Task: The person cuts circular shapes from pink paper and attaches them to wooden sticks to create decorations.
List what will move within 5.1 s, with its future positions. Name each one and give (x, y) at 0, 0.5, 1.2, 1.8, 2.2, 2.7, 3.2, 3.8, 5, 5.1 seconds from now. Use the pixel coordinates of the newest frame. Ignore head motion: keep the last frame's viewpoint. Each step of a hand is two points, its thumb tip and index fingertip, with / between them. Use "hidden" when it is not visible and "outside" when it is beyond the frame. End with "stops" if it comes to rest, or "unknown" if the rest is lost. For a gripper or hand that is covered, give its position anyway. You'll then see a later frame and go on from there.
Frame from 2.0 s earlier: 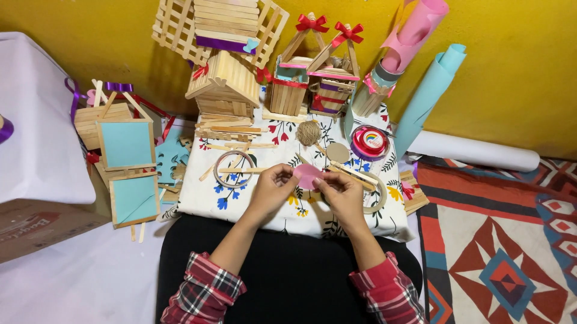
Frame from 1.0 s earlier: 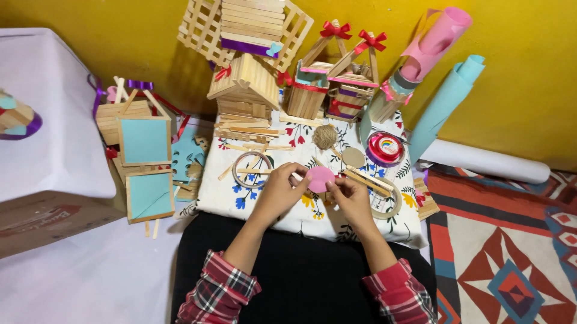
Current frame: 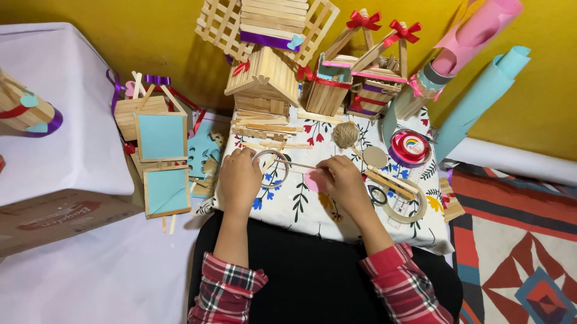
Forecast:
wooden craft stick: (305, 167) (338, 155) (316, 161) (320, 167) (320, 173) stops
left hand: (254, 161)/(253, 157) (255, 156)/(255, 152) (315, 169)/(312, 164) (317, 171)/(316, 171) (318, 177)/(316, 181) (317, 179)/(313, 185) (316, 179)/(319, 175) stops
right hand: (319, 170)/(318, 168) (354, 168)/(354, 164) (322, 182)/(321, 178) (324, 173)/(321, 172) (326, 174)/(319, 180) (324, 182)/(320, 179) (329, 182)/(323, 180) (328, 180)/(322, 180) (330, 183)/(325, 180) (332, 183)/(325, 180)

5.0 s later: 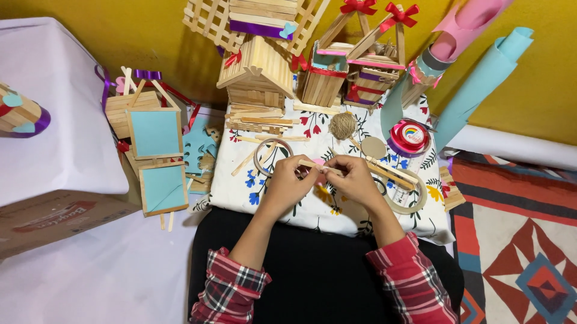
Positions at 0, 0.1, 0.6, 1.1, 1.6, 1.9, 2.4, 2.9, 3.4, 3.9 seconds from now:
wooden craft stick: (320, 167) (320, 167) (319, 167) (319, 167) (312, 156) (316, 160) (323, 163) stops
left hand: (317, 170)/(318, 172) (316, 170)/(317, 171) (315, 171)/(315, 172) (314, 169)/(315, 172) (304, 159)/(305, 164) (318, 162)/(318, 171) (323, 166)/(322, 174) stops
right hand: (328, 174)/(323, 171) (330, 175)/(323, 172) (330, 175)/(322, 174) (327, 173)/(321, 173) (329, 158)/(329, 153) (322, 162)/(323, 159) (327, 158)/(329, 163) (329, 158)/(333, 165) (327, 158)/(328, 157) (330, 156)/(329, 159)

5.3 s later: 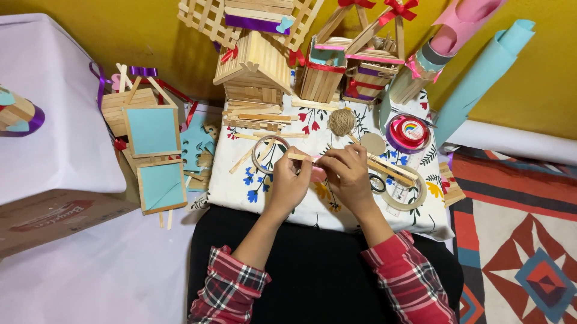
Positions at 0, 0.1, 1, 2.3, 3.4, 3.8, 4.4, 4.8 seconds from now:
pink paper circle: (318, 172) (318, 172) (318, 172) (318, 172) (321, 174) (330, 162) (320, 154) (319, 155)
wooden craft stick: (311, 159) (310, 159) (316, 161) (318, 160) (342, 156) (365, 149) (332, 149) (322, 154)
left hand: (309, 161)/(310, 164) (309, 161)/(311, 165) (316, 163)/(319, 168) (302, 147)/(315, 153) (321, 165)/(322, 161) (317, 151)/(332, 166) (317, 158)/(322, 160) (322, 160)/(323, 164)
right hand: (319, 161)/(316, 162) (319, 162)/(317, 162) (324, 160)/(324, 164) (327, 168)/(323, 173) (334, 171)/(333, 168) (344, 157)/(345, 154) (337, 154)/(335, 155) (331, 160)/(328, 159)

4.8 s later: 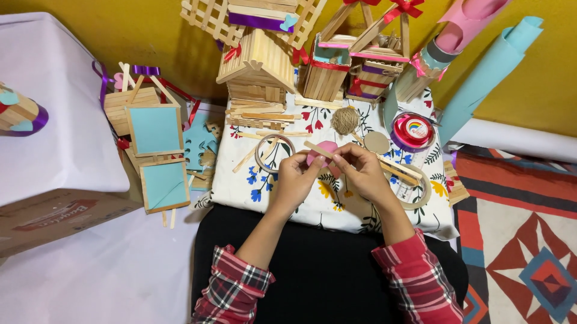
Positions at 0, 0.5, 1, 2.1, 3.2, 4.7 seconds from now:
wooden craft stick: (325, 152) (325, 153) (325, 152) (324, 152) (327, 152) (344, 151)
left hand: (324, 158)/(325, 163) (319, 156)/(325, 159) (327, 159)/(327, 158) (326, 158)/(327, 157) (316, 153)/(319, 153) (318, 153)/(317, 152)
right hand: (333, 158)/(330, 158) (334, 157)/(333, 155) (334, 156)/(333, 154) (335, 157)/(335, 154) (348, 151)/(344, 152) (344, 152)/(341, 145)

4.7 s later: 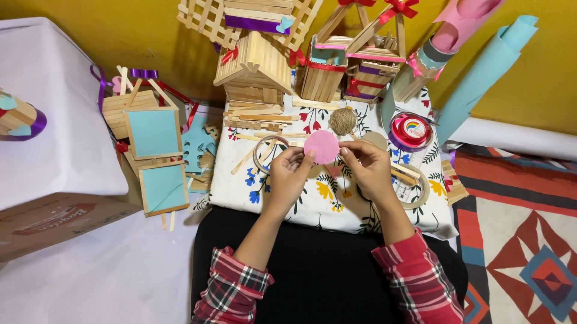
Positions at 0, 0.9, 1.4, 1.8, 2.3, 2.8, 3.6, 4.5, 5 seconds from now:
pink paper circle: (321, 147) (328, 149) (327, 150) (327, 151) (325, 150) (322, 152) (316, 148) (312, 146) (309, 151)
wooden craft stick: (341, 150) (348, 149) (349, 150) (349, 150) (346, 150) (300, 153) (298, 147) (310, 142) (304, 149)
right hand: (340, 150)/(338, 143) (345, 150)/(343, 142) (345, 150)/(342, 142) (345, 150)/(342, 142) (341, 152)/(340, 145) (343, 148)/(339, 149) (337, 151)/(335, 147) (325, 163)/(325, 156) (325, 157)/(327, 160)

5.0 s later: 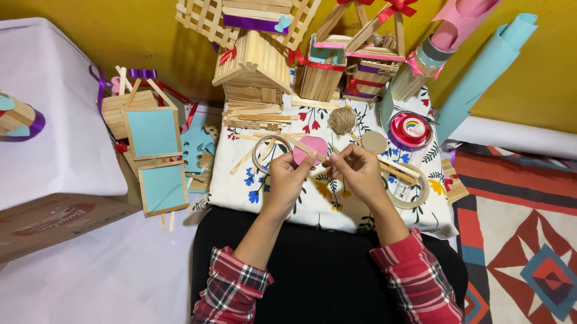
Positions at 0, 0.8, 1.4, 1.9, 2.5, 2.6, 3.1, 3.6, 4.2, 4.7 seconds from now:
pink paper circle: (310, 150) (319, 148) (315, 148) (324, 164) (325, 163) (325, 163) (325, 164) (321, 153) stops
wooden craft stick: (306, 148) (320, 148) (319, 145) (325, 151) (324, 152) (324, 153) (324, 152) (357, 127) (346, 130) (340, 154)
left hand: (320, 153)/(318, 162) (319, 154)/(323, 157) (315, 154)/(319, 161) (318, 161)/(321, 156) (322, 158)/(323, 155) (323, 159)/(324, 155) (323, 160)/(322, 154) (316, 155)/(312, 147) stops
right hand: (326, 157)/(328, 160) (333, 151)/(341, 143) (332, 159)/(330, 154) (345, 156)/(343, 146) (340, 158)/(340, 148) (339, 159)/(339, 148) (340, 157)/(340, 148) (362, 139)/(363, 131) (353, 145)/(357, 141) (354, 158)/(356, 152)

